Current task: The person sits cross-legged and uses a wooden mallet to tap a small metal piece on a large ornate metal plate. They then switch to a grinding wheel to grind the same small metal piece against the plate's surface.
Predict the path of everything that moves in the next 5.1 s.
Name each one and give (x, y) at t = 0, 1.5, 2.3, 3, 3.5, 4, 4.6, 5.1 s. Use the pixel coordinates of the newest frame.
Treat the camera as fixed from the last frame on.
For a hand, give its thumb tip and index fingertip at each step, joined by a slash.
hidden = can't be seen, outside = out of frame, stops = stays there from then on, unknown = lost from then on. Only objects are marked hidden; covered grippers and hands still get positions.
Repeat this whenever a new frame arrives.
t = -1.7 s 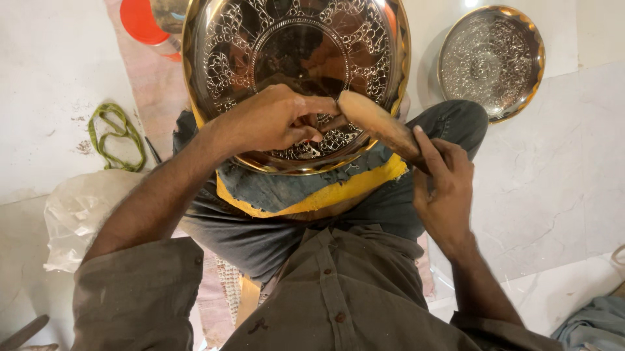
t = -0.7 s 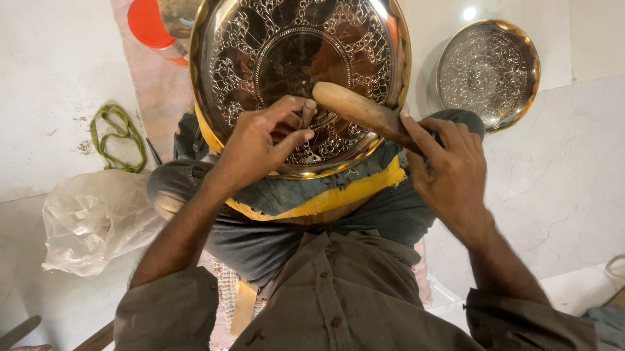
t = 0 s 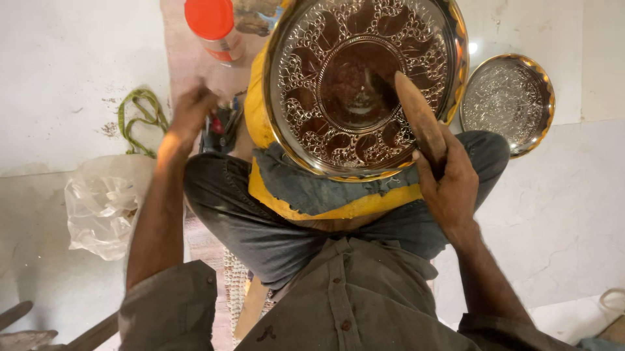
wooden mallet: (422, 122) (442, 153) hidden hidden hidden hidden hidden hidden
small metal chisel: hidden (186, 75) (332, 167) (345, 132) (372, 91) (367, 104) (406, 113) (387, 97)
gray grinding wheel: hidden hidden hidden (553, 37) (365, 85) (363, 83) (364, 93) (354, 98)
left hand: (228, 81)/(228, 88) (197, 75)/(194, 75) (322, 182)/(322, 160) (329, 142)/(333, 122) (359, 101)/(366, 80) (368, 113)/(366, 93) (371, 126)/(383, 61) (368, 125)/(361, 61)
right hand: (417, 153)/(442, 123) (432, 161)/(453, 138) (419, 37)/(449, 41) (588, 51)/(601, 70) (397, 71)/(416, 50) (370, 134)/(374, 100) (406, 111)/(404, 102) (389, 113)/(393, 96)

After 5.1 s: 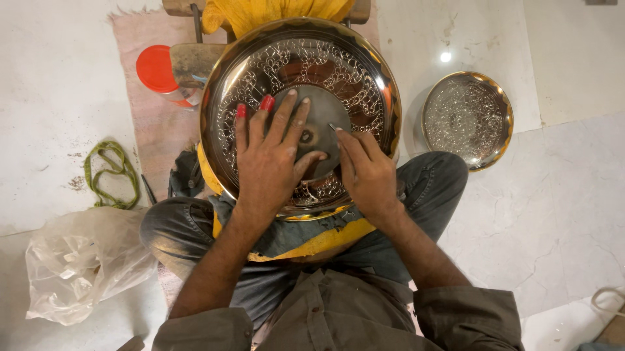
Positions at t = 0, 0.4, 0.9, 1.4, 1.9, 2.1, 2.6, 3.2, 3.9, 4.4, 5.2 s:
small metal chisel: (337, 132) (337, 130) (340, 134) (344, 138) (330, 110) (342, 140) (339, 128) (336, 113) (333, 111) (346, 144) hidden
right hand: (342, 146)/(342, 130) (336, 143)/(338, 128) (330, 137)/(332, 121) (337, 135)/(338, 119) (334, 135)/(337, 122) (337, 136)/(338, 124) (336, 136)/(338, 124) (336, 135)/(338, 122) (335, 135)/(338, 123) (342, 141)/(344, 129) (338, 141)/(340, 126)

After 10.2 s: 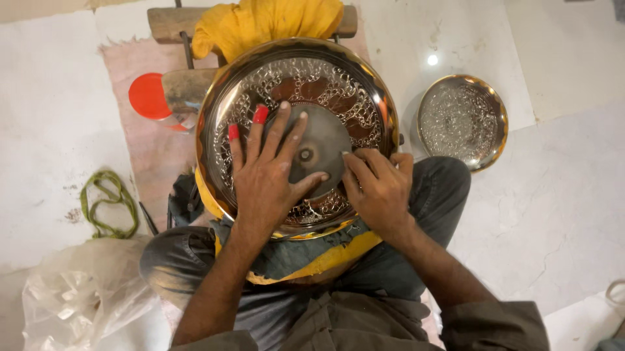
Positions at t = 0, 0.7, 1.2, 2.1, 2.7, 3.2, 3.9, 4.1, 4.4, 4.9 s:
small metal chisel: (347, 156) (347, 150) hidden hidden hidden hidden (345, 148) (335, 135) (329, 129) (348, 161)

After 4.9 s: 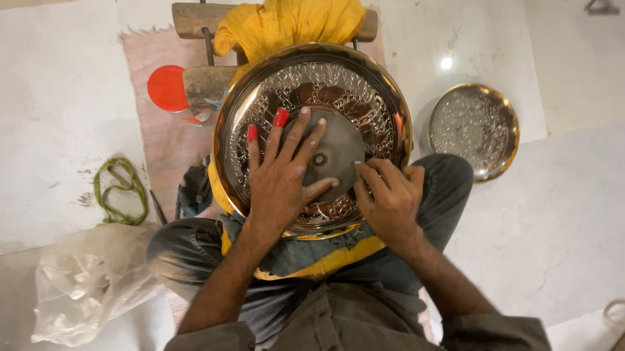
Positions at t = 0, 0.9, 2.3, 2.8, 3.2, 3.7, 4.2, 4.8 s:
small metal chisel: (357, 165) (341, 135) (348, 140) (360, 162) (354, 151) (347, 136) (361, 161) hidden

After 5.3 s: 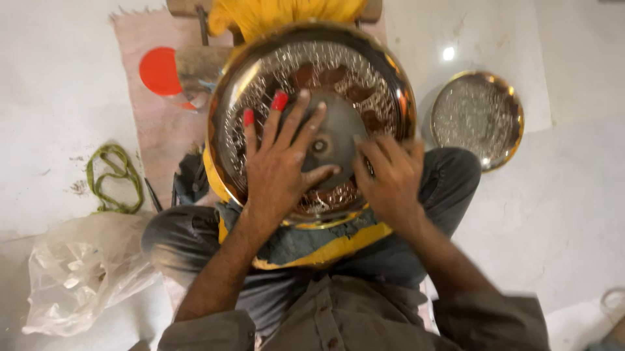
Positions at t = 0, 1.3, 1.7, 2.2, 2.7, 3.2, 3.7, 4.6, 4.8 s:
small metal chisel: hidden (360, 148) (359, 145) (364, 185) (351, 189) (348, 184) (341, 179) (367, 142) (361, 141)
left hand: (334, 176)/(322, 109) (334, 176)/(321, 108) (334, 174)/(320, 106) (353, 182)/(326, 125) (352, 180)/(346, 171) (336, 175)/(345, 167) (337, 180)/(341, 170) (339, 177)/(335, 113) (336, 180)/(339, 105)
right hand: (355, 149)/(355, 139) (355, 150)/(355, 138) (358, 155)/(359, 144) (369, 171)/(363, 160) (356, 180)/(345, 179) (353, 186)/(347, 174) (348, 186)/(345, 177) (371, 150)/(369, 138) (365, 147)/(362, 136)

